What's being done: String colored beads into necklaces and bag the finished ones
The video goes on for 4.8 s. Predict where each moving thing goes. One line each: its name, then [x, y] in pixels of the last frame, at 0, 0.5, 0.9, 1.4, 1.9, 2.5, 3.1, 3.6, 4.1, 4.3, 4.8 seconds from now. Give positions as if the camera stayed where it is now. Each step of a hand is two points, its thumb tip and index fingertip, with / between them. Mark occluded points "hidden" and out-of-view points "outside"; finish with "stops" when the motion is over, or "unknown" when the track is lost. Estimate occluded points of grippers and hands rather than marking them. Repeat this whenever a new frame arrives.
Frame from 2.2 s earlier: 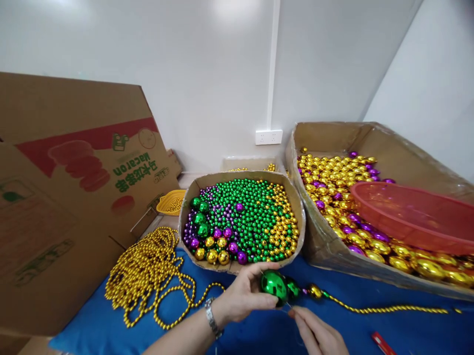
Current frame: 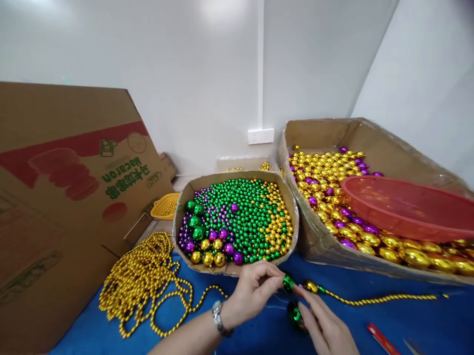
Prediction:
long beading needle: [279, 273] [282, 274] [276, 281] [272, 280] [278, 290] [280, 272] [273, 277] [271, 279] [269, 280] [270, 281] [278, 281]
large green bead: [295, 314] [296, 311] [296, 320] [296, 333] stops
large purple bead: [238, 257] [238, 257] [247, 249] [247, 253] [261, 273] [291, 287] [284, 291] [282, 293] [281, 294] [281, 294] [285, 292]
small green bead: hidden hidden hidden hidden hidden hidden [255, 255] [253, 256] [254, 258] [255, 262] [274, 277]
left hand: [282, 277]/[287, 282] [245, 259]/[247, 253] [246, 247]/[250, 240] [245, 248]/[251, 241] [265, 281]/[265, 263] [253, 261]/[255, 266] [253, 253]/[255, 249] [250, 252]/[249, 253] [253, 256]/[251, 253] [260, 265]/[253, 256] [227, 256]/[225, 251]
right hand: [302, 308]/[294, 290] [301, 305]/[291, 298] [296, 309]/[286, 298] [297, 311]/[287, 301] [295, 313]/[285, 301] [304, 307]/[295, 299] [300, 312]/[290, 302] [299, 314]/[288, 303] [299, 315]/[287, 303] [297, 316]/[285, 304] [302, 315]/[290, 303]

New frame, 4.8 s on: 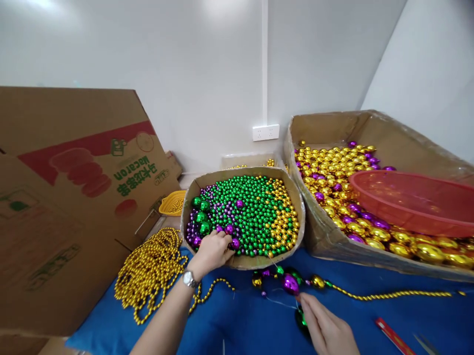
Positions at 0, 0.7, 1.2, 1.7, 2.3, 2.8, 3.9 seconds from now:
long beading needle: [284, 274] [272, 274] [275, 274] [276, 274] [293, 271] [290, 272] [278, 275]
large green bead: [301, 319] [301, 319] [301, 319] [301, 319] [301, 310] [304, 311] [298, 312]
large purple bead: [291, 284] [282, 287] [283, 283] [287, 286] [299, 282] [299, 286] [290, 288]
large gold bead: hidden [250, 246] [262, 258] [260, 257] [283, 254] [278, 258] [267, 261]
small green bead: [280, 270] [271, 273] [272, 270] [276, 274] [292, 269] [289, 272] [277, 274]
left hand: [234, 250]/[232, 245] [251, 247]/[249, 236] [261, 257]/[259, 249] [262, 259]/[253, 241] [256, 253]/[258, 254] [259, 247]/[261, 244] [251, 240]/[254, 240]
right hand: [308, 306]/[296, 295] [299, 309]/[289, 298] [298, 303]/[288, 293] [300, 304]/[295, 299] [307, 298]/[303, 297] [307, 301]/[302, 301] [302, 304]/[298, 305]

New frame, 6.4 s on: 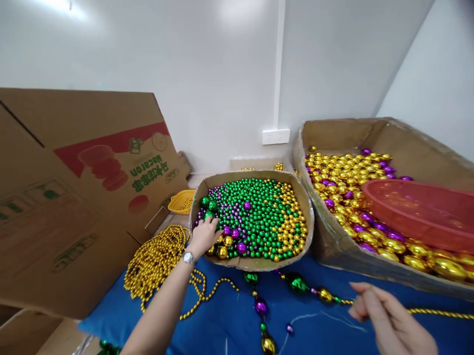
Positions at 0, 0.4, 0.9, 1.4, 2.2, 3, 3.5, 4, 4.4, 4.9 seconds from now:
long beading needle: hidden [289, 277] [287, 274] [289, 279] [291, 282] [283, 272] [300, 269] [290, 267] [291, 270] [296, 273]
large green bead: [210, 219] [238, 227] [262, 254] [261, 256] [269, 262] [296, 285] [311, 282] [303, 282] [304, 284] [300, 311]
small gold bead: hidden hidden hidden hidden hidden hidden hidden [274, 240] [280, 252] hidden
left hand: [221, 227]/[220, 219] [230, 221]/[235, 216] [265, 265]/[264, 239] [264, 269]/[264, 240] [276, 280]/[269, 243] [271, 247]/[281, 240] [286, 237]/[289, 236] [273, 237]/[278, 239] [282, 248]/[285, 248] [293, 280]/[296, 286]
right hand: [357, 295]/[345, 289] [307, 307]/[296, 294] [317, 306]/[303, 292] [328, 308]/[311, 293] [319, 306]/[303, 292] [310, 302]/[301, 301] [324, 304]/[317, 301] [319, 307]/[308, 297] [322, 309]/[309, 298] [318, 318]/[307, 298]

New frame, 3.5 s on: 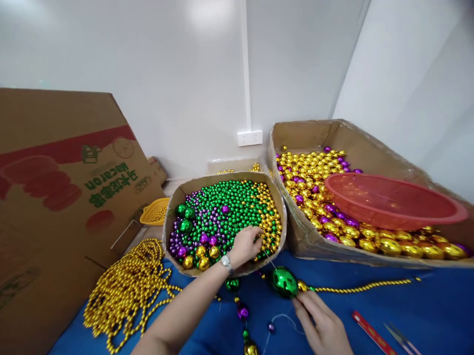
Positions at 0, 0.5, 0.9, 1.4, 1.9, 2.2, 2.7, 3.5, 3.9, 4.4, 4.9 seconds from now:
long beading needle: [276, 269] [266, 270] [267, 272] [272, 274] [276, 277] [265, 279] [263, 283] [270, 293] [268, 272] [263, 271] [262, 273]
large green bead: [284, 282] [277, 284] [278, 285] [278, 313] [278, 312] [280, 321] stops
large purple bead: [215, 262] [215, 262] [215, 262] [215, 262] [242, 256] [246, 251] [243, 253] [260, 280] [277, 289] stops
small gold bead: hidden [250, 245] [255, 256] hidden hidden hidden hidden hidden hidden hidden hidden
left hand: [262, 239]/[265, 237] [248, 242]/[254, 243] [256, 252]/[260, 251] [268, 283]/[272, 289] [250, 257]/[249, 254] [251, 252]/[250, 247] [241, 246]/[240, 243] [258, 271]/[255, 262] [246, 239]/[252, 239] [247, 247]/[249, 245] [245, 247]/[252, 246]
right hand: [297, 301]/[291, 300] [293, 305]/[284, 297] [296, 306]/[285, 297] [294, 315]/[285, 296] [285, 302]/[273, 296] [284, 309]/[273, 304] [284, 311]/[274, 304] [283, 310]/[273, 306] [288, 307]/[281, 304] stops

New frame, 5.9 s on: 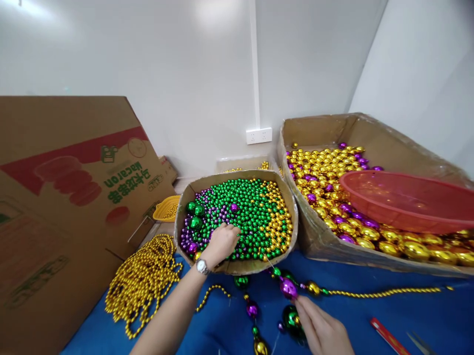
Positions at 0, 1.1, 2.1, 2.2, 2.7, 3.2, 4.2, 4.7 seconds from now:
long beading needle: [278, 273] [276, 274] [271, 273] [271, 272] [274, 276] [273, 284] [285, 291] [288, 293]
large purple bead: [288, 288] [286, 290] [285, 290] [285, 290] [284, 287] [287, 297] [296, 302] [296, 304]
large gold bead: hidden [251, 256] [254, 252] [254, 252] [261, 264] [262, 273] [277, 282] [279, 284]
small green bead: [277, 272] [275, 273] [273, 275] [273, 274] [272, 273] [274, 284] [288, 293] [289, 294]
left hand: [238, 235]/[238, 236] [251, 262]/[251, 253] [250, 246]/[254, 244] [250, 246]/[254, 244] [260, 261]/[262, 254] [264, 272]/[264, 264] [244, 256]/[245, 256] [253, 257]/[250, 252]
right hand: [302, 308]/[292, 300] [298, 309]/[288, 300] [298, 310]/[289, 302] [298, 310]/[289, 303] [297, 304]/[288, 296] [297, 307]/[292, 299] [307, 308]/[301, 298] [308, 311]/[302, 299]

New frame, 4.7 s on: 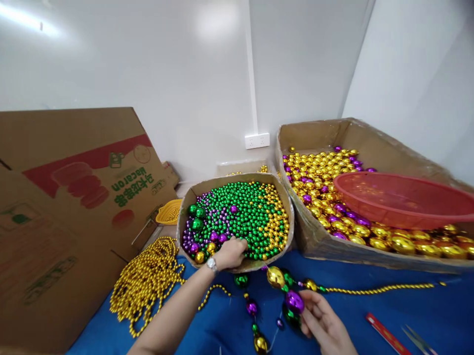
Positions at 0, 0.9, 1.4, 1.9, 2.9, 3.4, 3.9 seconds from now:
long beading needle: [284, 287] [279, 279] [309, 291] [316, 284] [331, 272] [462, 274] hidden
large green bead: [290, 314] [292, 308] [303, 308] [310, 311] stops
large purple bead: [294, 301] [293, 295] [319, 309] [323, 310] [331, 314] [309, 302] [282, 301]
large gold bead: [275, 277] [269, 270] [302, 282] [329, 301] [348, 328] [337, 304] hidden
small green bead: [285, 288] [280, 280] [311, 294] hidden hidden [324, 302] hidden
small purple bead: hidden [255, 253] hidden hidden hidden [355, 307] hidden
small gold bead: hidden hidden hidden hidden hidden [299, 297] [274, 301]
left hand: [252, 255]/[249, 251] [255, 253]/[256, 248] [295, 270]/[294, 266] [329, 287]/[323, 285] [336, 318]/[325, 272] [278, 317]/[299, 306] [337, 349]/[336, 330]
right hand: [302, 302]/[298, 293] [302, 298]/[301, 289] [326, 308]/[324, 300] [354, 316]/[344, 298] [345, 301]/[337, 306] [456, 300]/[448, 304] [355, 299]/[343, 300]

